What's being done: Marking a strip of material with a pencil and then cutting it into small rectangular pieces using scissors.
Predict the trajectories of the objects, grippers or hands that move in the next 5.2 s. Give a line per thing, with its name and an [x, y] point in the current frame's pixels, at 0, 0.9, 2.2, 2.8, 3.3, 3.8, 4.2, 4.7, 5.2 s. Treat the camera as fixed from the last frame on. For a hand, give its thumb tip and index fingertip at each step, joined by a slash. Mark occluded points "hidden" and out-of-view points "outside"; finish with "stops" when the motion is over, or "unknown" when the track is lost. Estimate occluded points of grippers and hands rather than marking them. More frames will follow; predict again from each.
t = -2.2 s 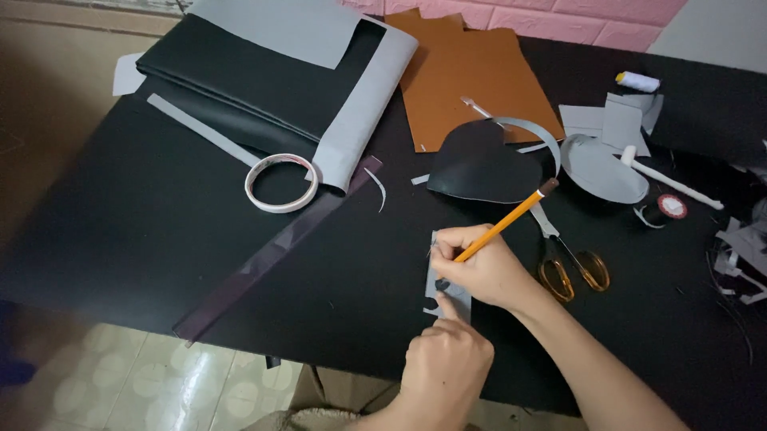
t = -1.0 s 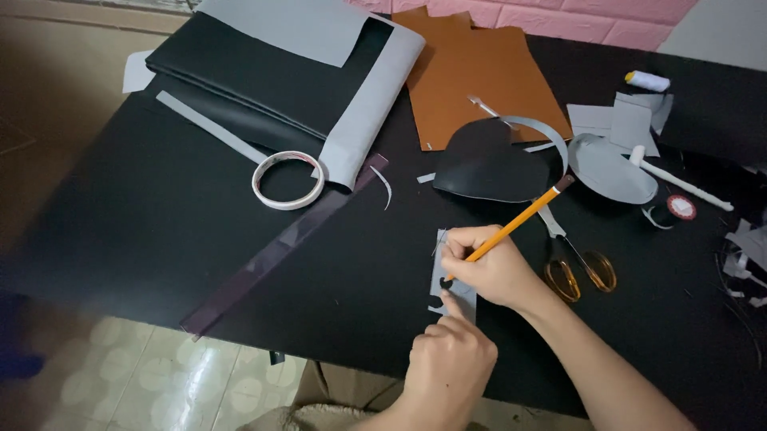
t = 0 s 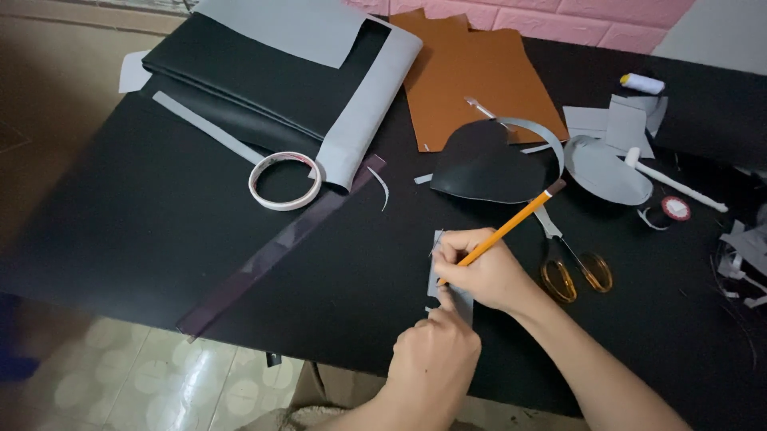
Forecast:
orange pencil: [501, 232] [511, 231] [527, 237] [455, 296] stops
orange-handled scissors: [560, 249] [560, 249] [560, 249] [572, 249] [582, 258] [635, 189] [516, 160] [551, 156] [548, 162]
pencil-marked grey strip: [451, 284] [451, 284] [451, 284] [462, 276] [470, 197] [475, 177] [465, 163] [501, 155] [485, 168]
left hand: [435, 329]/[449, 290] [439, 329]/[452, 290] [385, 228]/[388, 221] [456, 263]/[465, 231] [453, 188]/[454, 187] [444, 150]/[453, 165] [451, 147]/[452, 153] [434, 141]/[421, 139] [491, 195]/[485, 184]
right hand: [432, 262]/[455, 276] [439, 256]/[459, 271] [516, 264]/[532, 262] [570, 274]/[577, 246] [572, 294]/[583, 255] [587, 224]/[605, 195] [481, 200]/[502, 164] [510, 188]/[537, 159] [498, 191]/[527, 164]

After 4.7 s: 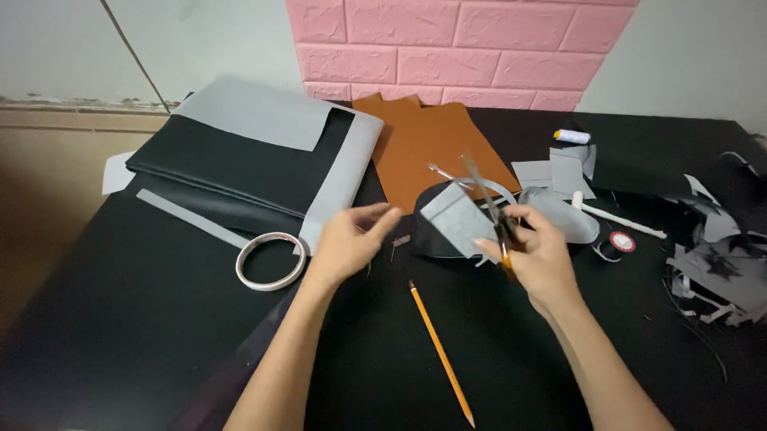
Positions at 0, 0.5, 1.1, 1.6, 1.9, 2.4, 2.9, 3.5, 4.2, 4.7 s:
orange-handled scissors: [499, 224] [496, 231] [459, 258] [456, 264] [457, 262] [457, 261] [460, 261] [480, 290] [532, 300] [489, 314]
pencil-marked grey strip: [460, 221] [448, 234] [393, 187] [411, 203] [417, 206] [416, 207] [424, 212] [453, 238] [464, 232] [481, 232]
left hand: [403, 212]/[391, 209] [459, 254]/[453, 243] [401, 199]/[391, 202] [426, 216]/[429, 212] [432, 220]/[433, 216] [431, 220]/[432, 215] [438, 230]/[436, 218] [454, 241]/[458, 239] [446, 237]/[469, 228] [461, 246]/[463, 239]
right hand: [474, 246]/[493, 217] [464, 250]/[486, 223] [429, 287]/[433, 253] [436, 281]/[433, 272] [437, 279]/[433, 270] [435, 280]/[440, 280] [437, 278]/[441, 282] [446, 303]/[458, 316] [511, 306]/[493, 306] [461, 326]/[465, 323]

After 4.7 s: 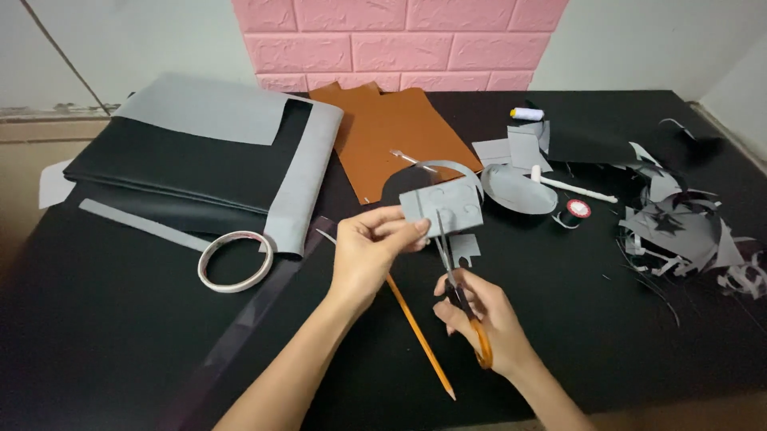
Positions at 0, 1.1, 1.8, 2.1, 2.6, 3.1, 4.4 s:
orange-handled scissors: [454, 285] [467, 289] [478, 288] [510, 245] [531, 231] [492, 218] [467, 285]
pencil-marked grey strip: [442, 208] [467, 238] [448, 259] [448, 259] [441, 258] [437, 222] [448, 244]
small grey lined rectangle: hidden hidden [433, 243] [427, 233] [511, 254] stops
left hand: [424, 224]/[426, 217] [451, 255]/[450, 247] [432, 242]/[439, 242] [419, 235]/[421, 224] [430, 272]/[416, 245] [431, 230]/[425, 225] [442, 248]/[442, 250]
right hand: [432, 303]/[436, 300] [440, 299]/[452, 310] [449, 296]/[462, 319] [474, 259]/[492, 244] [508, 255]/[525, 242] [465, 228]/[463, 229] [440, 297]/[454, 309]

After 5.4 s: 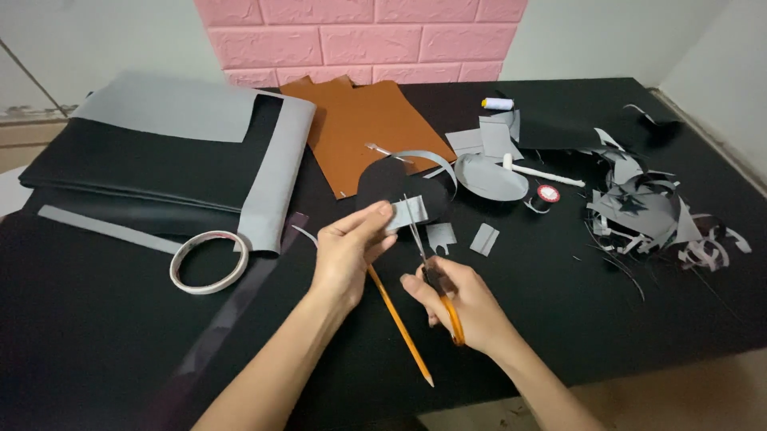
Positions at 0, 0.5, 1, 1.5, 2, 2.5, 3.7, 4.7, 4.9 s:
orange-handled scissors: [429, 267] [424, 265] [447, 303] [498, 293] [479, 266] [468, 281] [450, 292] [465, 280] [447, 229]
pencil-marked grey strip: [405, 214] [408, 221] [425, 253] [417, 240] [408, 227] [400, 213] [428, 245] [401, 226] [380, 193]
left hand: [389, 210]/[391, 203] [405, 217]/[392, 207] [416, 248]/[419, 244] [409, 253]/[409, 250] [418, 250]/[419, 241] [396, 221]/[395, 191] [414, 243]/[423, 237] [399, 229]/[401, 217] [377, 200]/[373, 187]
right hand: [404, 280]/[414, 294] [399, 274]/[412, 294] [421, 310]/[446, 337] [470, 297]/[485, 327] [454, 271]/[458, 280] [452, 296]/[443, 296] [428, 310]/[439, 322] [439, 300]/[435, 303] [413, 261]/[417, 227]

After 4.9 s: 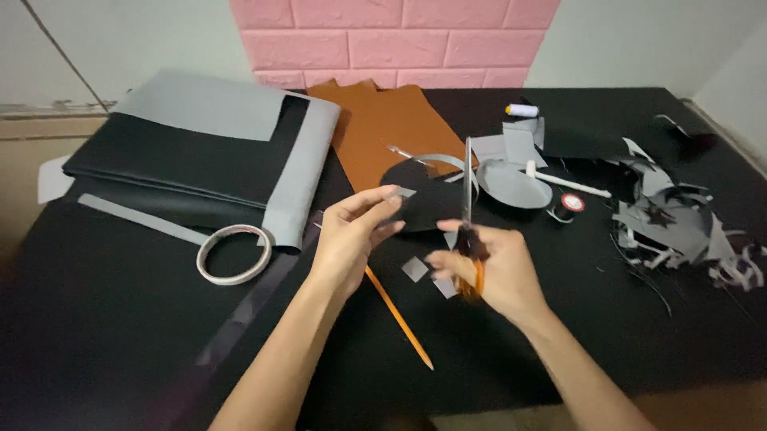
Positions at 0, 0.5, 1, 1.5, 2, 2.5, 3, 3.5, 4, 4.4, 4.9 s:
orange-handled scissors: [469, 232] [418, 232] [420, 235] [419, 233] [421, 236] stops
left hand: [401, 201]/[396, 188] [394, 196]/[392, 192] [398, 200]/[400, 203] [396, 202]/[398, 201] [393, 200]/[394, 198] [386, 195]/[389, 194] [393, 199]/[392, 192] [396, 200]/[394, 192] [389, 197]/[381, 183] [383, 194]/[378, 180] [381, 192]/[374, 180]
right hand: [434, 263]/[439, 229] [394, 255]/[389, 239] [397, 252]/[401, 252] [396, 253]/[407, 260] [398, 257]/[412, 262] [397, 260]/[412, 267] [397, 255]/[410, 264] [400, 257]/[410, 262] [398, 257]/[412, 266] stops

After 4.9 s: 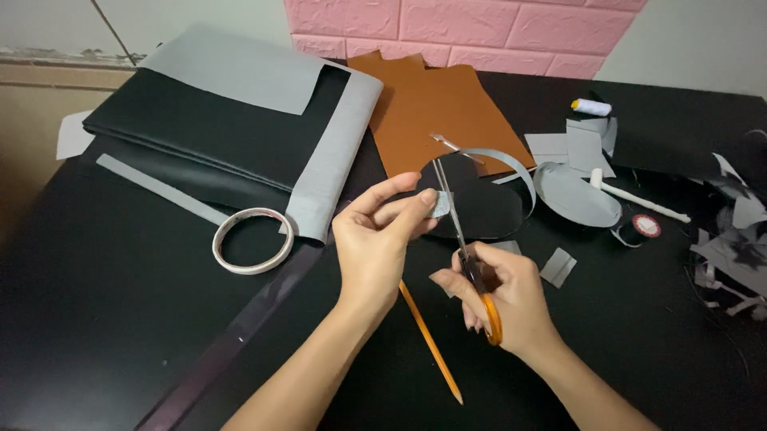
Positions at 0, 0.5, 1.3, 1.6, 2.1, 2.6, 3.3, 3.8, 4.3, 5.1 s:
pencil-marked grey strip: [437, 204] [434, 204] [441, 191] [450, 200] [453, 203] [448, 202] [447, 201] [455, 197] stops
left hand: [430, 196]/[421, 178] [425, 193]/[417, 176] [433, 197]/[442, 193] [444, 203]/[446, 196] [453, 207]/[447, 191] [443, 203]/[411, 172] [438, 197]/[405, 169] [448, 210]/[450, 199] [453, 211]/[454, 204] [459, 213]/[459, 206]

